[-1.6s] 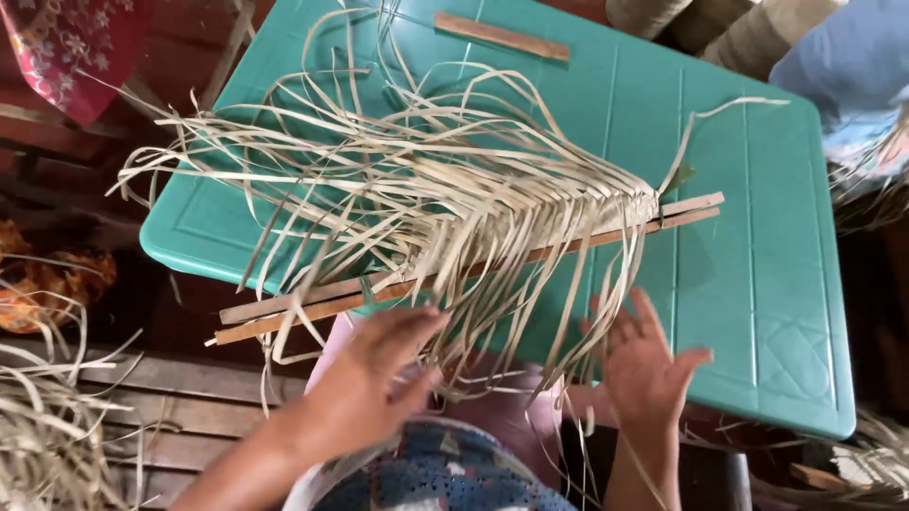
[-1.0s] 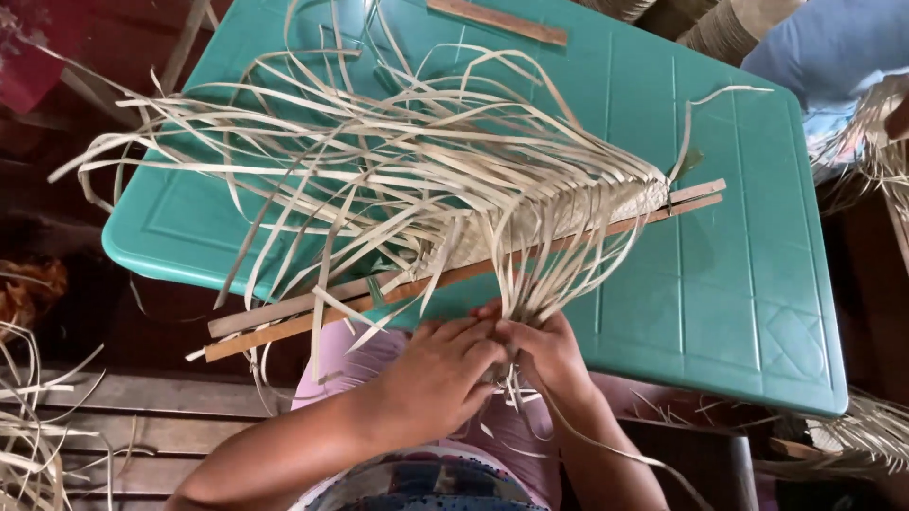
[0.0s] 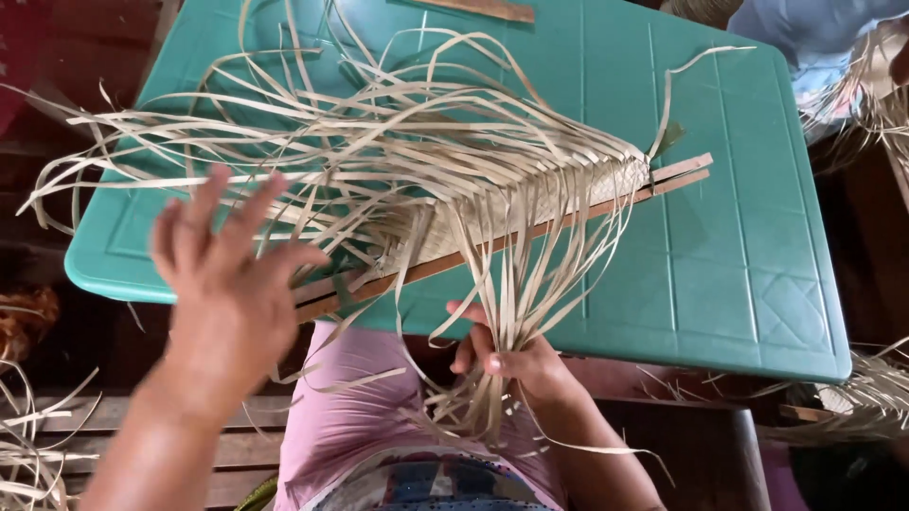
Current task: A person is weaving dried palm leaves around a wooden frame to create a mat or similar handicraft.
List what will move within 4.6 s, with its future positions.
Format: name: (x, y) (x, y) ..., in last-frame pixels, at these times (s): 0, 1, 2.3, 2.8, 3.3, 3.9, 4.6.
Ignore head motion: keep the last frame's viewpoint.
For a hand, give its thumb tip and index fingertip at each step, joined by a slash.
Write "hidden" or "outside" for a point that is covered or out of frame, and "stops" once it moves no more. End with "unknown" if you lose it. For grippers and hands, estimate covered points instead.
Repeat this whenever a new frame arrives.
woven palm-leaf mat on wooden frame: (476, 220) (464, 235) (516, 202) (552, 184) (506, 214) (507, 207) (481, 206)
left hand: (281, 257)/(322, 268) (381, 274)/(410, 211) (521, 270)/(597, 295) (571, 257)/(595, 265) (490, 15)/(486, 62) (414, 120)/(405, 75) (484, 242)/(548, 211)
right hand: (484, 362)/(455, 313) (614, 359)/(574, 280) (477, 346)/(469, 301) (595, 339)/(528, 292) (569, 316)/(548, 291) (537, 252)/(532, 218) (548, 267)/(540, 236)

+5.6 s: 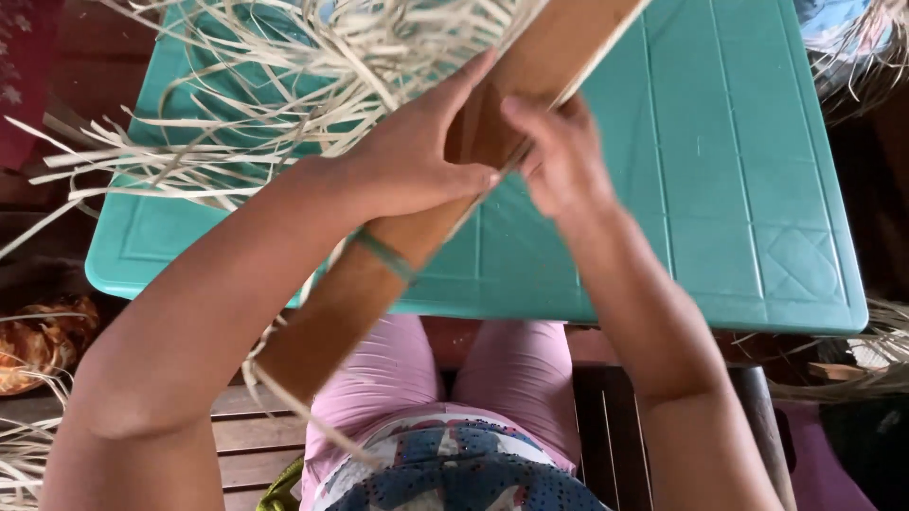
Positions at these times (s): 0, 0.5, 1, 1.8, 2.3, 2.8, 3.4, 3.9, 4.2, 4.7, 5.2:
woven palm-leaf mat on wooden frame: (476, 128) (567, 42) outside (438, 158) (453, 194) (440, 207) (442, 260) (462, 239) (471, 227) (482, 221) (495, 211)
left hand: (488, 171)/(485, 46) (499, 314)/(508, 267) (456, 111)/(473, 62) (468, 268)/(473, 220) (408, 247)/(444, 230) (388, 289)/(399, 233) (381, 329)/(416, 349) (559, 218)/(570, 183) (560, 199)/(542, 165) (572, 172)/(548, 168) (589, 150)/(572, 157)
right hand: (507, 102)/(517, 78) outside outside (536, 153)/(513, 138) (523, 210)/(504, 200) (599, 223)/(627, 137) (610, 219)/(628, 205) (607, 254)/(624, 183) (608, 231)/(617, 176) (629, 191)/(627, 182) (656, 221)/(629, 214)

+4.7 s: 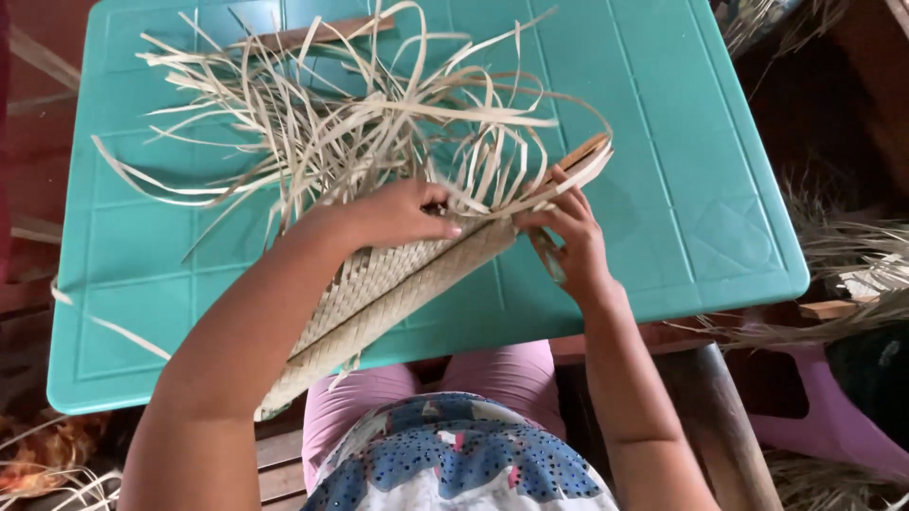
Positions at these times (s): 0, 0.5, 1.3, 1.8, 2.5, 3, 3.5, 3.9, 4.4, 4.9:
left hand: (452, 231)/(440, 222) (457, 212)/(452, 213) (456, 201)/(433, 218) (445, 203)/(431, 226) (459, 212)/(430, 227) (454, 214)/(438, 225) (446, 204)/(430, 222) (457, 209)/(435, 220) (456, 219)/(439, 227) (460, 223)/(437, 224)
right hand: (524, 225)/(518, 219) (550, 254)/(519, 256) (472, 195)/(476, 189) (481, 206)/(496, 203) (470, 242)/(472, 237) (489, 205)/(495, 182) (464, 206)/(471, 199) (466, 240)/(476, 238) (544, 47)/(531, 63) (465, 223)/(477, 207)

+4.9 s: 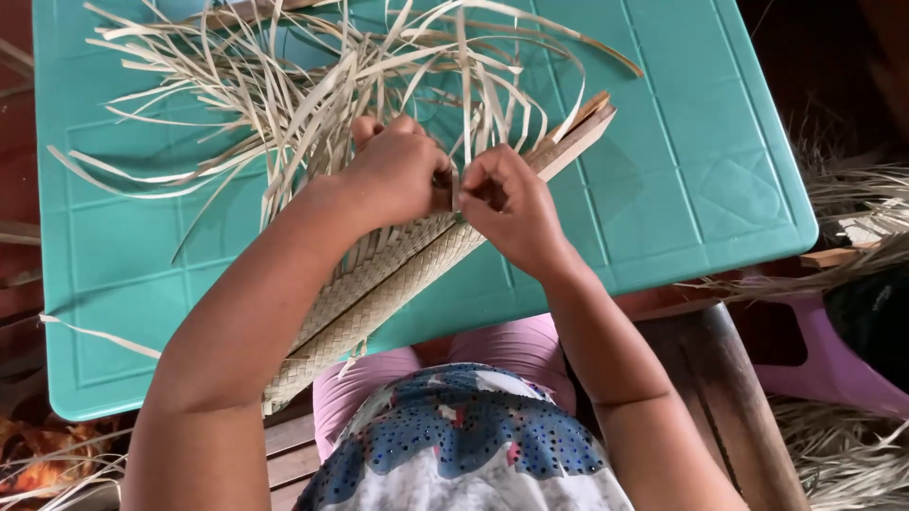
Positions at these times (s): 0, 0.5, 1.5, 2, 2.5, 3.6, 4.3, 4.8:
left hand: (458, 198)/(433, 200) (443, 192)/(431, 192) (461, 184)/(442, 189) (466, 186)/(445, 196) (463, 175)/(435, 185) (470, 189)/(430, 194) (471, 199)/(450, 192) (469, 181)/(441, 188)
right hand: (463, 198)/(475, 181) (596, 229)/(642, 225) (468, 163)/(470, 166) (455, 209)/(457, 203) (487, 193)/(478, 179) (570, 179)/(569, 174) (488, 167)/(490, 172) (550, 107)/(544, 87)

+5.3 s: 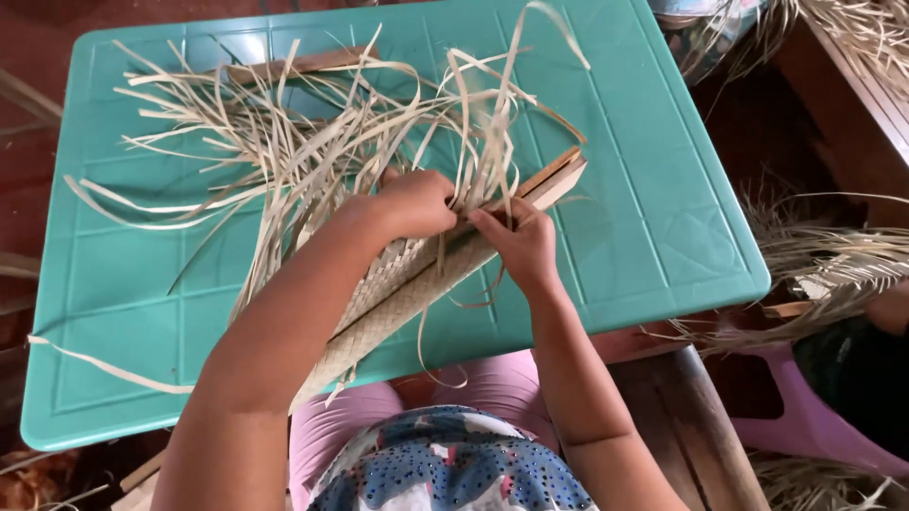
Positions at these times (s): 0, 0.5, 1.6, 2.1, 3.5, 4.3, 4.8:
left hand: (450, 217)/(436, 221) (467, 223)/(436, 222) (463, 230)/(437, 233) (467, 237)/(455, 193) (438, 197)/(412, 226) (439, 209)/(418, 227) (445, 205)/(417, 224)
right hand: (474, 214)/(485, 215) (507, 274)/(524, 284) (466, 228)/(476, 216) (407, 123)/(396, 149) (439, 247)/(443, 247) (529, 210)/(530, 211) (436, 246)/(446, 249)

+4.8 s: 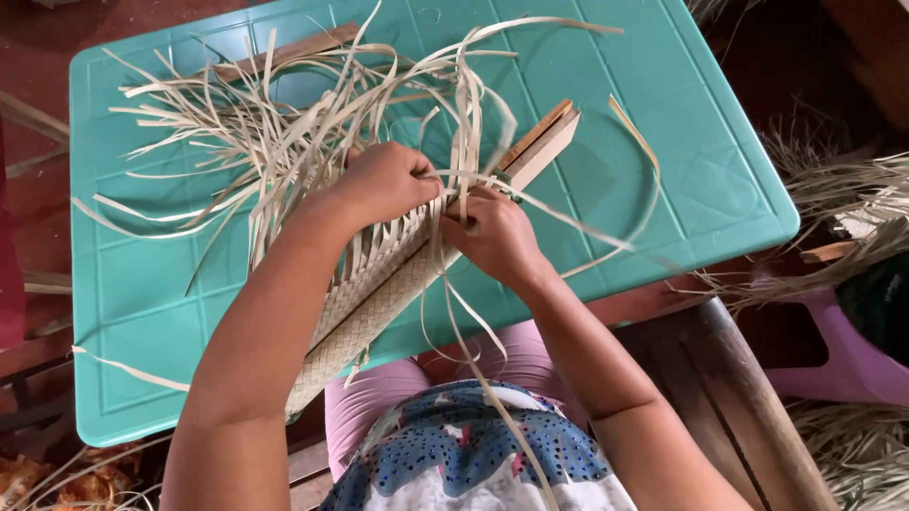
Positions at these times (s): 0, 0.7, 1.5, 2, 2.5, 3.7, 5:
left hand: (439, 178)/(413, 201) (440, 198)/(427, 204) (440, 180)/(432, 197) (446, 180)/(432, 192) (447, 177)/(419, 194) (452, 181)/(425, 197) (464, 159)/(442, 192)
right hand: (436, 222)/(447, 224) (523, 98)/(510, 100) (459, 209)/(461, 203) (444, 217)/(462, 213) (452, 241)/(448, 228) (474, 166)/(491, 160) (449, 219)/(459, 215)

